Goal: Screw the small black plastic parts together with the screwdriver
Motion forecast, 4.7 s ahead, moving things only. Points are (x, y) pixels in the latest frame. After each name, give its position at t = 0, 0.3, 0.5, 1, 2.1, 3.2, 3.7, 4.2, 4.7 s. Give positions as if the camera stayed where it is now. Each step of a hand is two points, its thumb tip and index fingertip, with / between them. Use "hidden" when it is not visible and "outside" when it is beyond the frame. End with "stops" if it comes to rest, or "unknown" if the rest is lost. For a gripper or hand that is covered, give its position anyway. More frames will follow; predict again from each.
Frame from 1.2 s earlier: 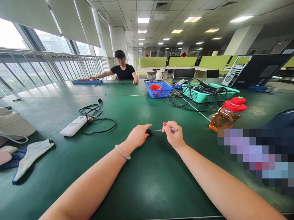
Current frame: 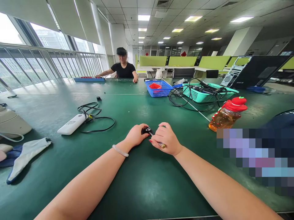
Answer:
slim silver screwdriver: (158, 141) (158, 140) (159, 138) (160, 136) (164, 129) (162, 134) (162, 130) (164, 124) (163, 129)
left hand: (147, 134)/(149, 128) (147, 134)/(149, 128) (148, 134)/(149, 129) (149, 134)/(150, 128) (148, 136)/(150, 129) (150, 139)/(152, 131) (149, 135)/(151, 128) (139, 128)/(143, 127) (154, 137)/(153, 125)
right hand: (151, 139)/(154, 143) (152, 137)/(155, 142) (153, 136)/(155, 141) (154, 133)/(155, 138) (160, 122)/(161, 132) (156, 129)/(158, 138) (157, 126)/(159, 135) (160, 122)/(159, 126) (162, 120)/(161, 130)

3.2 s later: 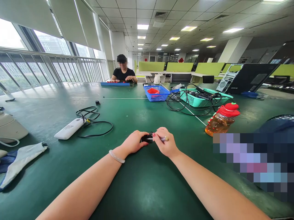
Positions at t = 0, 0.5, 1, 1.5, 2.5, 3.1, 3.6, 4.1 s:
slim silver screwdriver: (158, 139) (159, 135) (161, 129) (161, 133) (170, 132) (167, 132) stops
black plastic housing: (145, 139) (144, 136) (145, 137) (146, 138) hidden hidden (67, 162) (67, 162)
thin black plastic frame: hidden hidden (139, 133) hidden hidden hidden hidden (58, 156)
left hand: (147, 143)/(150, 135) (146, 139)/(149, 133) (137, 133)/(141, 131) (152, 142)/(150, 129) (149, 151)/(152, 147) (77, 159)/(84, 154) unknown
right hand: (153, 134)/(155, 143) (154, 130)/(156, 140) (157, 126)/(157, 131) (159, 124)/(158, 135) (173, 120)/(171, 131) (170, 120)/(168, 132) stops

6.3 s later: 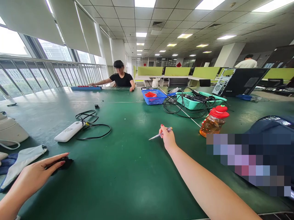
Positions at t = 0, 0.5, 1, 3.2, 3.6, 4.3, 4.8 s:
thin black plastic frame: hidden hidden hidden (54, 167) (60, 161) hidden hidden

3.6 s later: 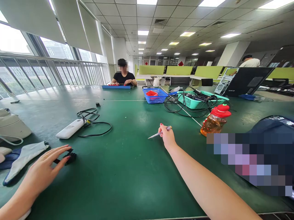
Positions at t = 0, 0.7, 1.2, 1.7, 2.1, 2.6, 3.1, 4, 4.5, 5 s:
slim silver screwdriver: (160, 133) (159, 133) (160, 133) (158, 135) (151, 137) (148, 140) (145, 145) (145, 146) (144, 145) (146, 144)
black plastic housing: (71, 158) (71, 156) (69, 156) (127, 137) (139, 134) stops
left hand: (68, 155)/(70, 148) (72, 156)/(76, 151) (69, 155)/(72, 151) (128, 138)/(130, 134) (141, 136)/(143, 131) (140, 137)/(141, 133) (138, 136)/(141, 132) stops
right hand: (160, 123)/(160, 133) (159, 123)/(160, 133) (160, 123)/(160, 134) (156, 125)/(158, 137) (147, 134)/(149, 141) (143, 138)/(144, 143) (140, 144)/(142, 146) (139, 144)/(143, 147) (139, 142)/(143, 146) (140, 141)/(143, 145)

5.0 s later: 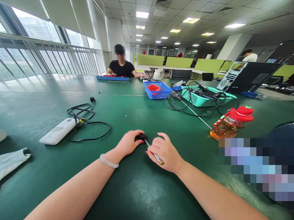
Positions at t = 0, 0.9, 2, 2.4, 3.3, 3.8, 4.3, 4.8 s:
slim silver screwdriver: (154, 153) (155, 147) (158, 146) (156, 147) (168, 131) (161, 136) (168, 134) (167, 134)
black plastic housing: (141, 138) (141, 138) (141, 139) (142, 139) (141, 138) (142, 138) (141, 143) (93, 165)
small black insert with metal contacts: hidden (143, 132) (156, 129) (156, 129) (156, 129) (146, 135) (145, 144) (98, 166)
left hand: (142, 141)/(144, 133) (142, 141)/(144, 129) (142, 142)/(145, 133) (142, 143)/(145, 134) (135, 134)/(138, 130) (146, 142)/(146, 131) (146, 146)/(148, 141) (98, 169)/(101, 160)
right hand: (148, 150)/(150, 154) (150, 144)/(151, 148) (153, 144)/(155, 149) (151, 146)/(151, 150) (164, 131)/(162, 131) (160, 134)/(157, 137) (171, 130)/(167, 135) (170, 129)/(166, 135)

